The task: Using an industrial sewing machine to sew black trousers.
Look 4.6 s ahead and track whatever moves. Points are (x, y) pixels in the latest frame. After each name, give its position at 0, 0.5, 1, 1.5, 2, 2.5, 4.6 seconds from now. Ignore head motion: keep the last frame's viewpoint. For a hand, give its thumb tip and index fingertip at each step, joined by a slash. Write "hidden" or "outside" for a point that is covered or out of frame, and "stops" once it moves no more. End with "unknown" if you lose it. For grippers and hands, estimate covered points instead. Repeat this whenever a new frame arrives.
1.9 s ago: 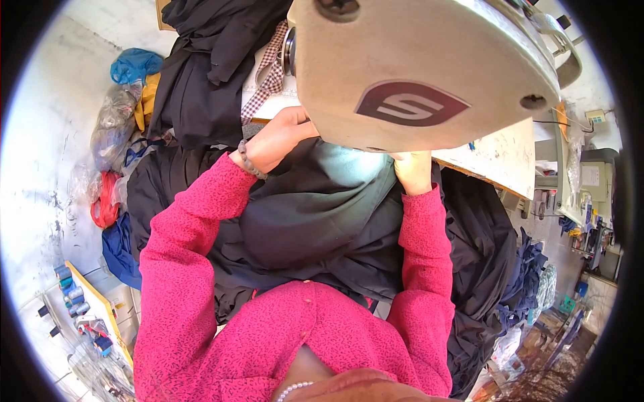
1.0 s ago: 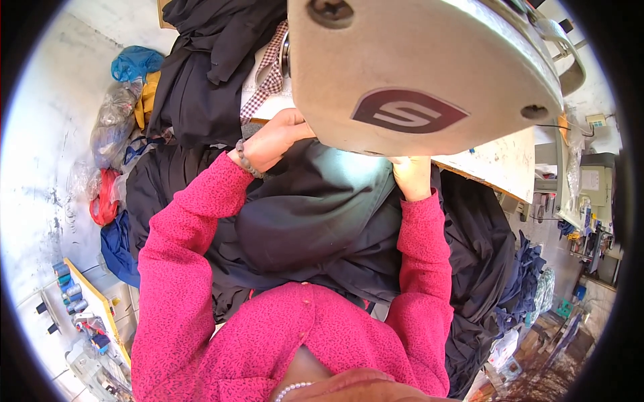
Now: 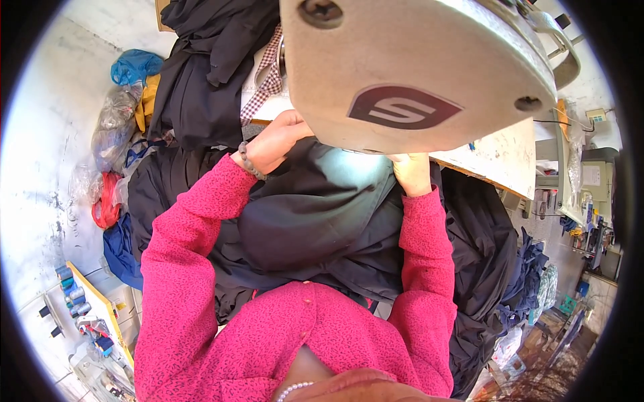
right hand: (390, 137)/(389, 142) (383, 147)/(385, 149) (380, 148)/(380, 135) (382, 149)/(383, 136) (395, 134)/(391, 125) (393, 133)/(390, 123) (372, 165)/(382, 160)

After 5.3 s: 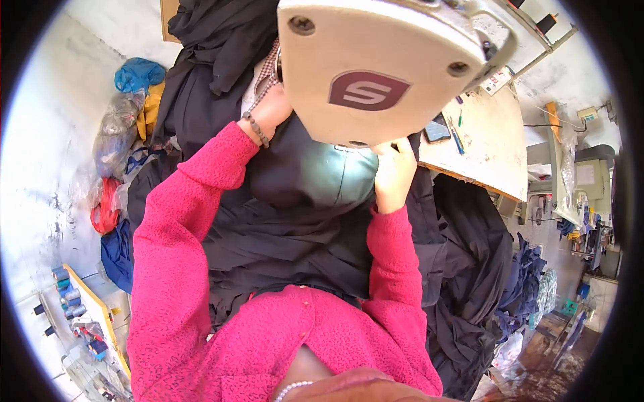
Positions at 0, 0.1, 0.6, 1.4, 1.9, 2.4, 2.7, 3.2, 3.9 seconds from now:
left hand: (311, 90)/(313, 85) (310, 97)/(311, 91) (304, 117)/(315, 94) (309, 148)/(318, 129) (320, 123)/(319, 106) (320, 113)/(314, 112) (328, 108)/(326, 108) (325, 106)/(328, 105) (316, 107)/(320, 101)
right hand: (380, 139)/(384, 144) (376, 152)/(381, 157) (378, 154)/(383, 159) (345, 196)/(355, 184) (371, 164)/(367, 164) (372, 164)/(372, 159) (372, 164)/(373, 159) (368, 164)/(368, 160) (370, 159)/(365, 160)

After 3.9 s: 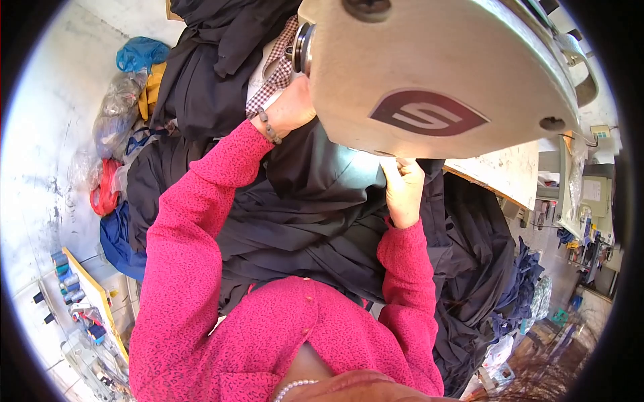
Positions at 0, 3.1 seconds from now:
black trousers: (316, 211) (430, 288)
left hand: (331, 96)/(334, 89) (386, 274)/(406, 276)
right hand: (385, 156)/(379, 157) (452, 335)/(453, 336)

